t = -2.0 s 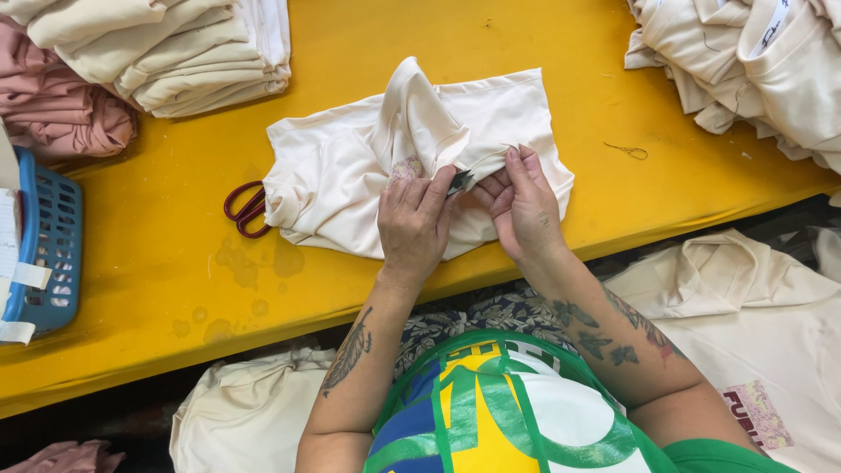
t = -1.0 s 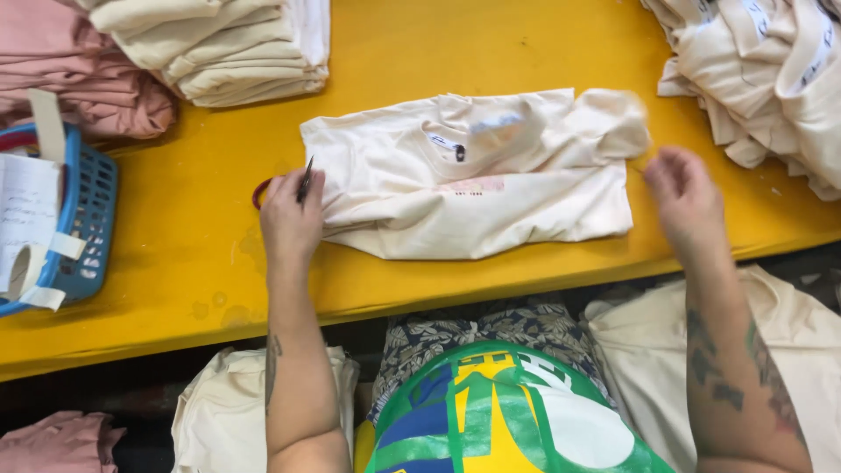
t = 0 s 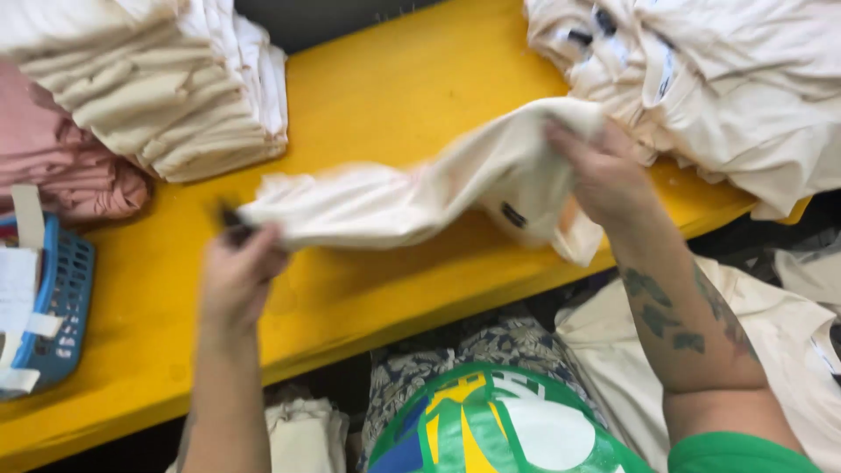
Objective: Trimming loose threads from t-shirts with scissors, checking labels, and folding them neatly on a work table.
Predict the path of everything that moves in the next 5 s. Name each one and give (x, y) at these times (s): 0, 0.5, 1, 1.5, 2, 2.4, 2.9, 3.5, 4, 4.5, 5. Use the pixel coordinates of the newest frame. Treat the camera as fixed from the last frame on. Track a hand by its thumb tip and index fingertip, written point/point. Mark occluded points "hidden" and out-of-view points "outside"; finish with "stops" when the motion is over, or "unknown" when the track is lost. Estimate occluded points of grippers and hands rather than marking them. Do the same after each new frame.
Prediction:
cream FUBU t-shirt: (440, 191) (411, 145) (407, 149) (402, 149) (405, 153) (410, 159) (421, 152) (424, 152) (410, 147) (411, 146) (419, 144)
black thread snips: (233, 222) (185, 115) (298, 235) (308, 219) (227, 172) (240, 195) (245, 191) (241, 184) (216, 199) (230, 188) (283, 207)
left hand: (274, 222)/(264, 234) (210, 111)/(177, 80) (317, 236)/(313, 230) (324, 228)/(315, 223) (247, 162)/(241, 159) (263, 180)/(252, 176) (253, 176)/(245, 168) (251, 171)/(247, 159) (221, 182)/(230, 177) (235, 173)/(250, 174) (308, 206)/(302, 208)
right hand: (553, 136)/(556, 112) (544, 28)/(537, 27) (548, 143)/(548, 130) (564, 114)/(557, 127) (556, 59)/(552, 63) (544, 76)/(537, 77) (499, 66)/(517, 57) (536, 76)/(545, 55) (588, 37)/(555, 19) (613, 45)/(585, 42) (618, 59)/(603, 60)

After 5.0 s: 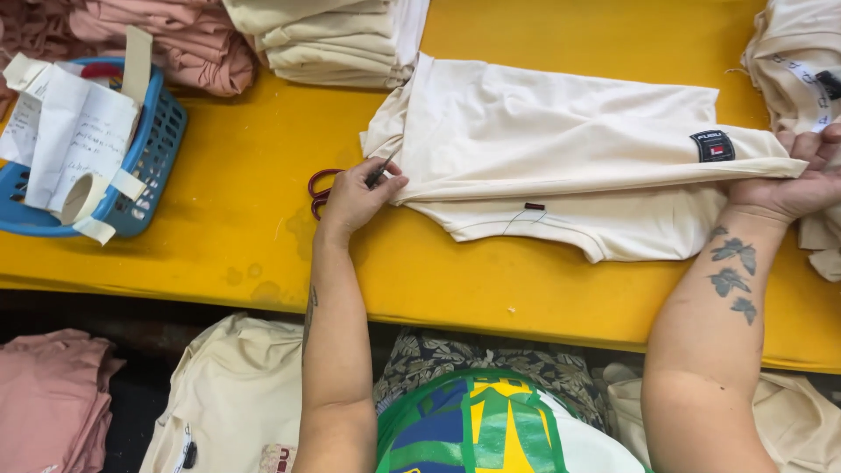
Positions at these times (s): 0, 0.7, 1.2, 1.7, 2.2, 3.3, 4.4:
black thread snips: (378, 172) (405, 198) (380, 174) (339, 160) (532, 206) (531, 184) (529, 187)
left hand: (405, 181)/(397, 179) (413, 202)/(422, 197) (398, 176)/(398, 166) (362, 160)/(340, 138) (526, 211)/(537, 199) (526, 191)/(527, 179) (524, 196)/(530, 180)
right hand: outside/(833, 138) outside outside/(830, 142) (528, 218)/(556, 217) (559, 212)/(559, 218) (550, 220)/(550, 219) (552, 226)/(547, 219)

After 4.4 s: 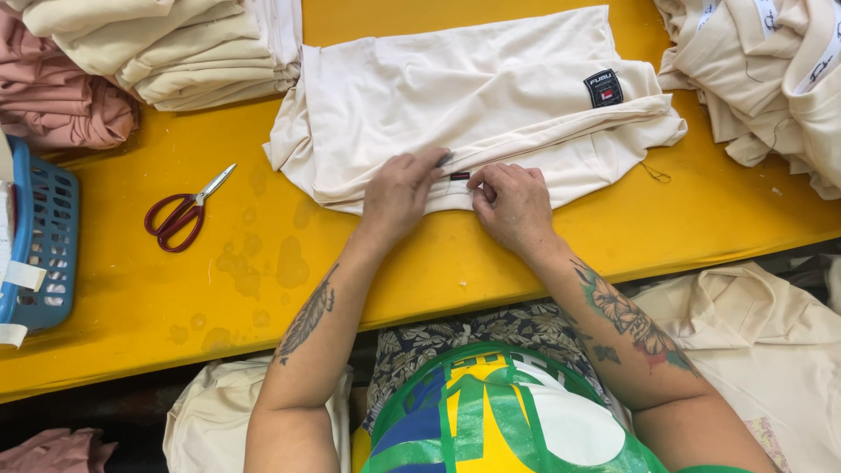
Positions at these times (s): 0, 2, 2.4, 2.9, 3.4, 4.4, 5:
cream FUBU t-shirt: (467, 112) (454, 188) (462, 195) (438, 134) (444, 137) (461, 133) (475, 134)
black thread snips: (443, 160) outside (303, 259) (177, 102) (272, 210) (241, 238) (267, 257)
left hand: (441, 171)/(443, 153) (140, 8)/(146, 22) (327, 256)/(316, 261) (202, 96)/(195, 88) (287, 219)/(282, 216) (251, 248)/(249, 240) (280, 258)/(282, 254)

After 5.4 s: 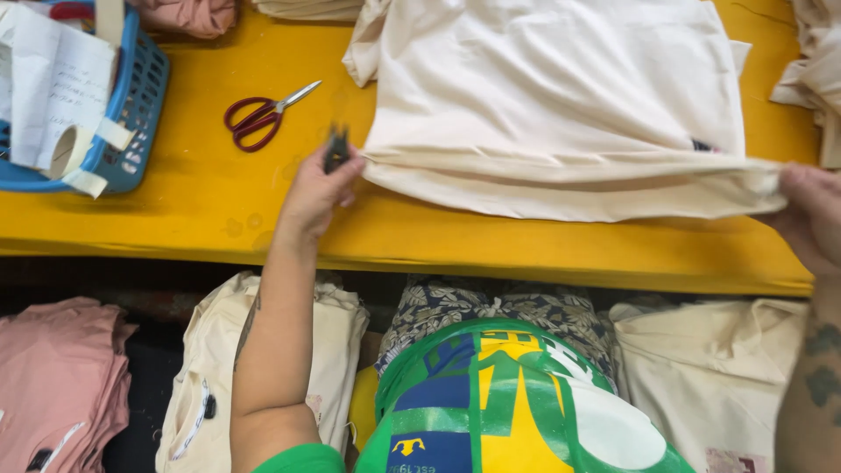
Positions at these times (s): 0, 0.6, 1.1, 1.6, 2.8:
cream FUBU t-shirt: (552, 105) (542, 76) (544, 69) (543, 81) (509, 149)
black thread snips: (336, 150) (309, 133) (307, 130) (318, 127) hidden
left hand: (363, 164)/(355, 160) (329, 117)/(323, 113) (331, 115)/(322, 112) (342, 125)/(343, 110) (343, 126)/(319, 115)
right hand: (780, 168)/(757, 172) (737, 104)/(731, 95) (797, 101)/(722, 89) (742, 116)/(741, 105) (636, 178)/(660, 175)

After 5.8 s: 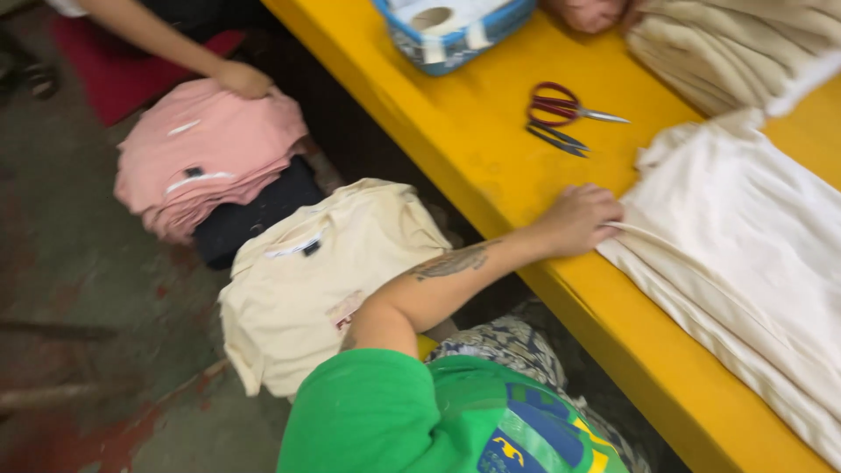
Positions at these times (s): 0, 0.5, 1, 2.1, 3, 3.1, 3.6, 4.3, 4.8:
cream FUBU t-shirt: (742, 269) (703, 220) (817, 240) outside outside outside outside outside outside
left hand: (621, 231)/(620, 222) (659, 194)/(659, 192) (660, 103)/(656, 82) (699, 64)/(699, 74) (710, 55)/(733, 64) (712, 54)/(732, 63) (727, 48)/(767, 55) outside outside

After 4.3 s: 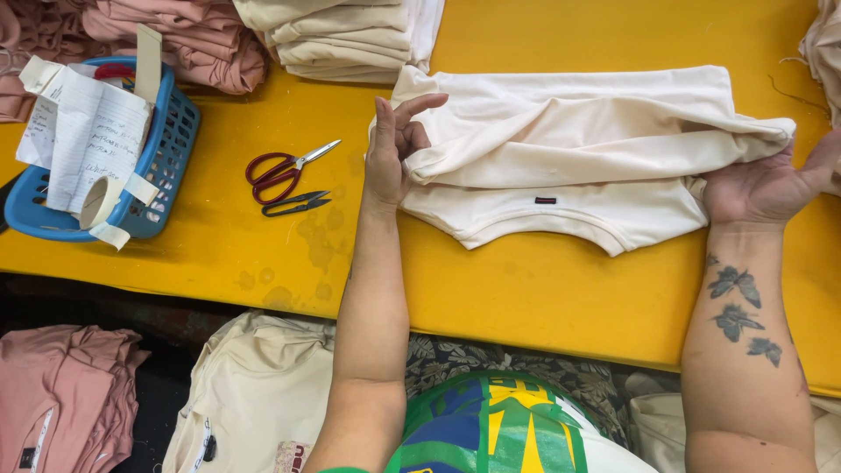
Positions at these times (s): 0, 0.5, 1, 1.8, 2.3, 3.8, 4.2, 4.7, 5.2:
cream FUBU t-shirt: (565, 155) (562, 149) (555, 152) (554, 158) (557, 161) (532, 243) (574, 284) (562, 134) (526, 169)
left hand: (378, 100)/(443, 99) (440, 122)/(491, 152) (447, 128)/(476, 142) (439, 220)/(455, 199) (434, 233)/(436, 218) (398, 189)/(374, 166) (350, 118)/(363, 101) (349, 110)/(349, 81) (560, 93)/(557, 98)
right hand: outside/(781, 136) (830, 121)/(780, 92) (837, 121)/(799, 126) outside/(839, 135) outside (691, 242)/(724, 245) outside (680, 264)/(675, 271) (589, 283)/(608, 249)

